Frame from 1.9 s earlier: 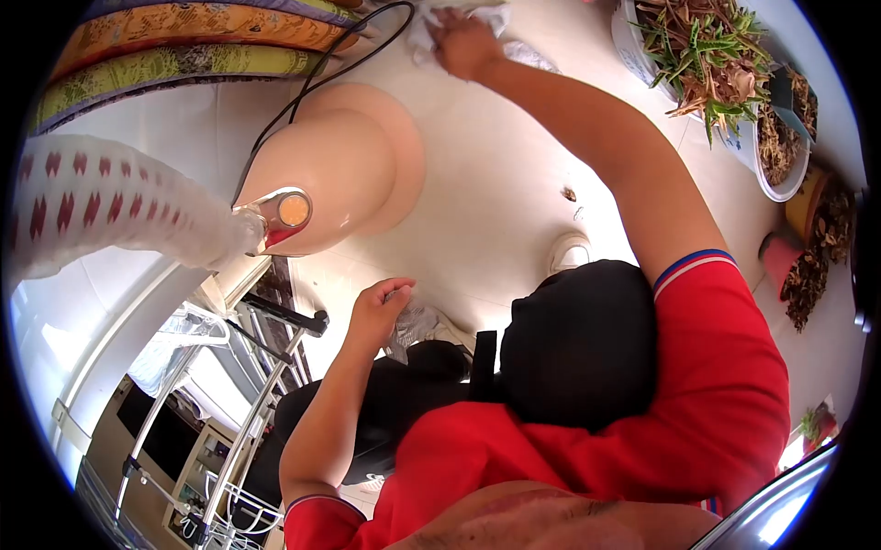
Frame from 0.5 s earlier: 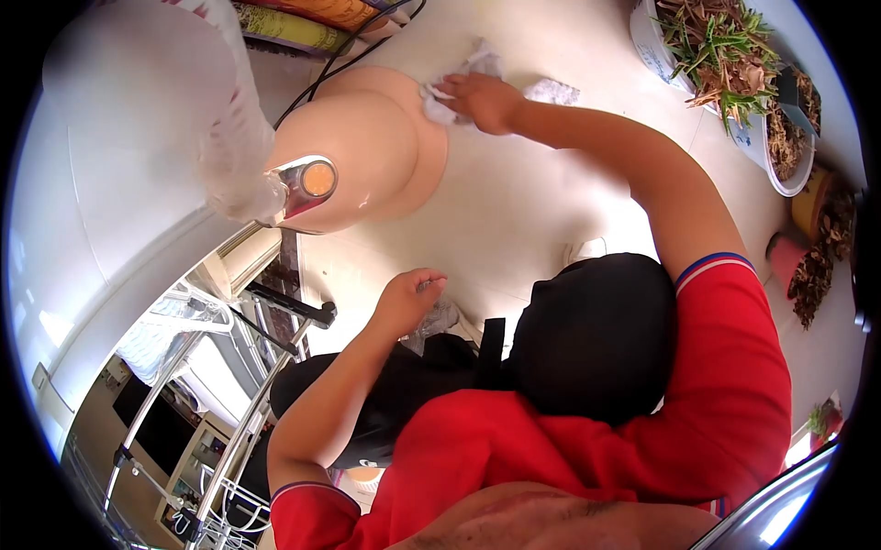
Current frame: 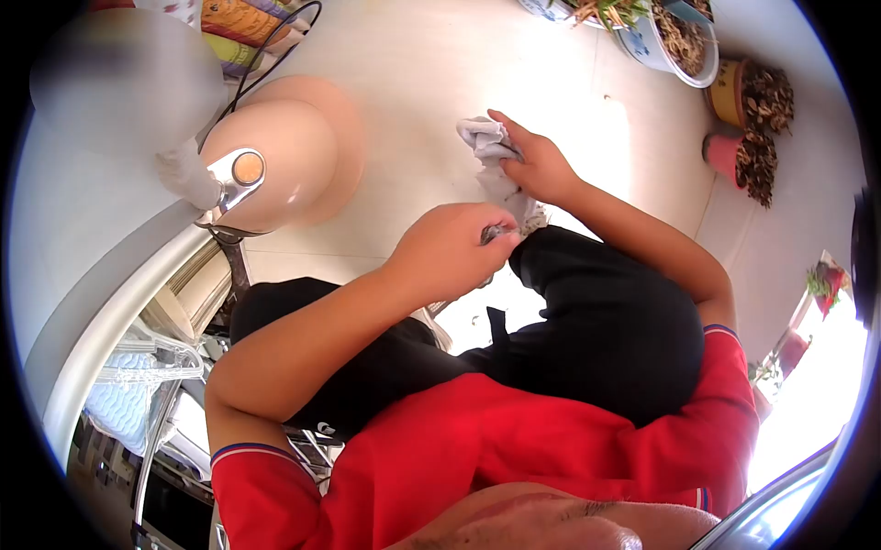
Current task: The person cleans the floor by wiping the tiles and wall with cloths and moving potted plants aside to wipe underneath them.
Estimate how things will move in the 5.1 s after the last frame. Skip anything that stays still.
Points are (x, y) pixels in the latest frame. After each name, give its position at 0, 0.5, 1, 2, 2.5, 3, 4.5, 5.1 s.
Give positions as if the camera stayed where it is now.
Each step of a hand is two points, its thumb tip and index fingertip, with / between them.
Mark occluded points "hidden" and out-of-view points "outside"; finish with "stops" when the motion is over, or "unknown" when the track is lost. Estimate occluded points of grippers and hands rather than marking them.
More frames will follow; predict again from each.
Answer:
white cleaning cloth: (493, 154) (553, 172) (651, 130) (610, 95) (494, 120) (636, 140) (584, 154) (596, 116)
gray mesh cloth: (493, 236) (529, 300) (381, 257) (391, 171) stops
left hand: (510, 241)/(504, 230) (574, 247)/(568, 241) (383, 215)/(380, 219) (379, 138)/(387, 150) stops
right hand: (508, 164)/(492, 119) (559, 178)/(559, 157) (647, 123)/(660, 125) (618, 81)/(633, 73) (468, 129)/(456, 113) (640, 142)/(651, 135) (607, 142)/(607, 133) (619, 104)/(625, 101)

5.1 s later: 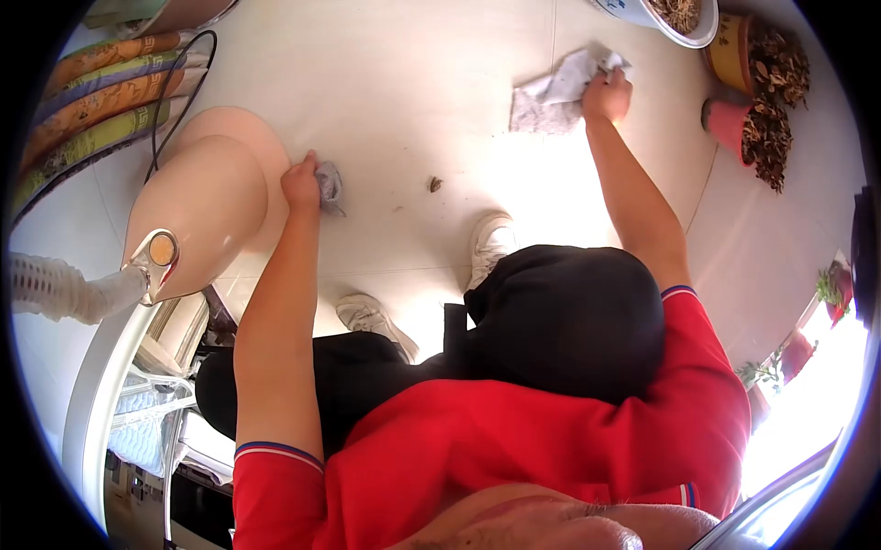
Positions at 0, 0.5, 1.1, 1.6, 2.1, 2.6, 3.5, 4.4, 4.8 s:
white cleaning cloth: (564, 88) (437, 48) (308, 152) (341, 50) (305, 89) (402, 144) (315, 94) (404, 159) (404, 159)
gray mesh cloth: (329, 186) (333, 188) (333, 190) (334, 186) (334, 188) (336, 187) (371, 246) (416, 214) (541, 117)
left hand: (311, 152)/(317, 167) (315, 151)/(323, 167) (311, 151)/(323, 161) (319, 154)/(327, 168) (318, 161)/(326, 167) (315, 170)/(322, 174) (359, 224)/(365, 231) (396, 183)/(404, 175) (448, 129)/(443, 116)
right hand: (592, 72)/(601, 67) (409, 6)/outside (312, 141)/(283, 144) (282, 38)/(265, 17) (323, 113)/(290, 124) (394, 128)/(366, 130) (312, 132)/(285, 138) (428, 201)/(416, 179) (575, 112)/(571, 104)

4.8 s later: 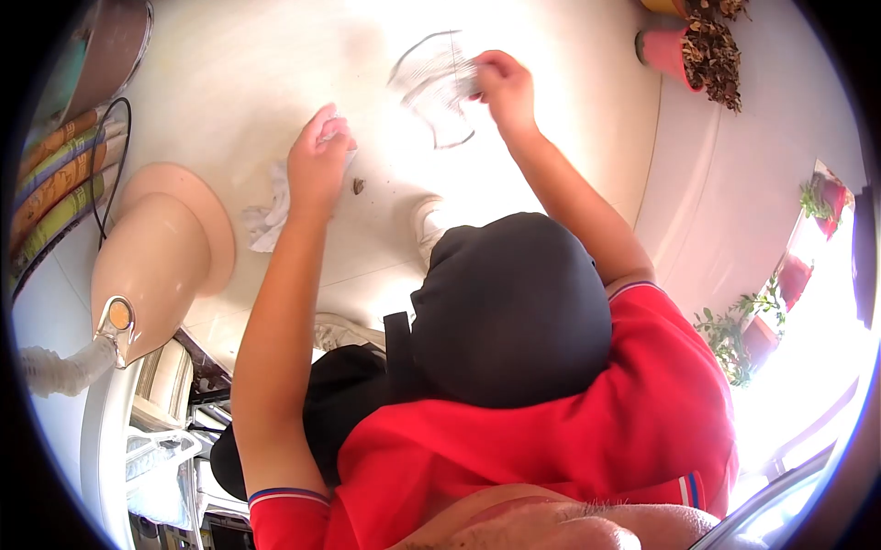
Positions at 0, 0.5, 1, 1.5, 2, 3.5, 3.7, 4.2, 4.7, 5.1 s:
gray mesh cloth: (438, 88) (512, 44) (522, 68) (530, 26) (532, 6) (518, 33) (522, 24) (542, 60) (530, 50) (537, 56)
left hand: (340, 128)/(338, 116) (294, 148)/(306, 160) (293, 143)/(306, 160) (294, 147)/(305, 163) stops
right hand: (474, 73)/(468, 66) (498, 87)/(519, 52) (475, 97)/(505, 66) (479, 48)/(509, 23) (477, 33)/(508, 10) (474, 68)/(501, 34) (471, 64)/(500, 31) (488, 91)/(520, 62) (484, 84)/(514, 51) (491, 91)/(520, 58)

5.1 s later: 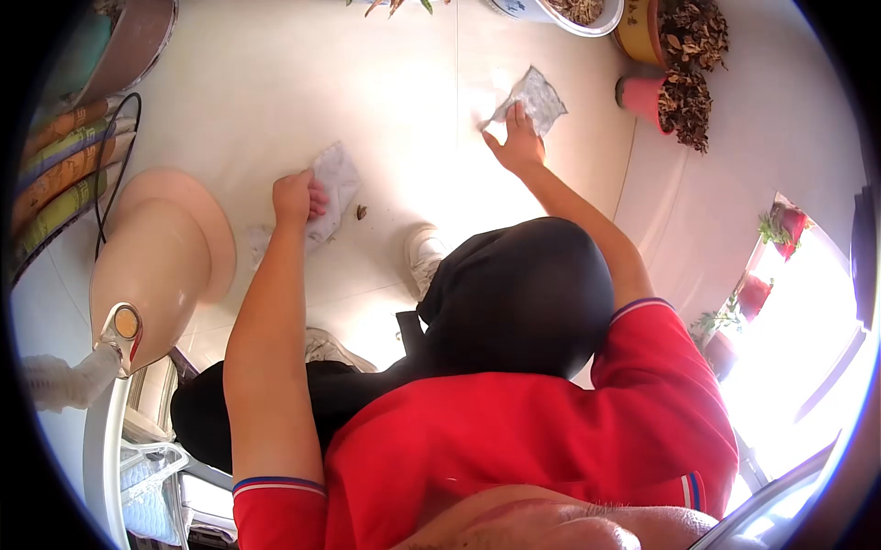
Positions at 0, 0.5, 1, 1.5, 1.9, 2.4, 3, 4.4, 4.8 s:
white cleaning cloth: (329, 192) (329, 192) (329, 192) (329, 192) (329, 192) (303, 212) (567, 82) (433, 90) (376, 40)
gray mesh cloth: (530, 103) (523, 98) (519, 104) (516, 99) (333, 153) (195, 224) (233, 259) (270, 352) (254, 363)
left hand: (310, 170)/(318, 187) (310, 168)/(318, 185) (311, 172)/(319, 186) (310, 168)/(318, 185) (284, 161)/(317, 175) (187, 222)/(193, 210) (231, 254)/(228, 254) (272, 361)/(272, 355) (256, 373)/(262, 370)
right hand: (487, 132)/(514, 103) (483, 128)/(511, 100) (476, 133)/(502, 106) (505, 125)/(502, 112) (354, 154)/(342, 137) (317, 237)/(295, 228) (570, 109)/(568, 88) (452, 89)/(467, 63) (304, 46)/(313, 10)

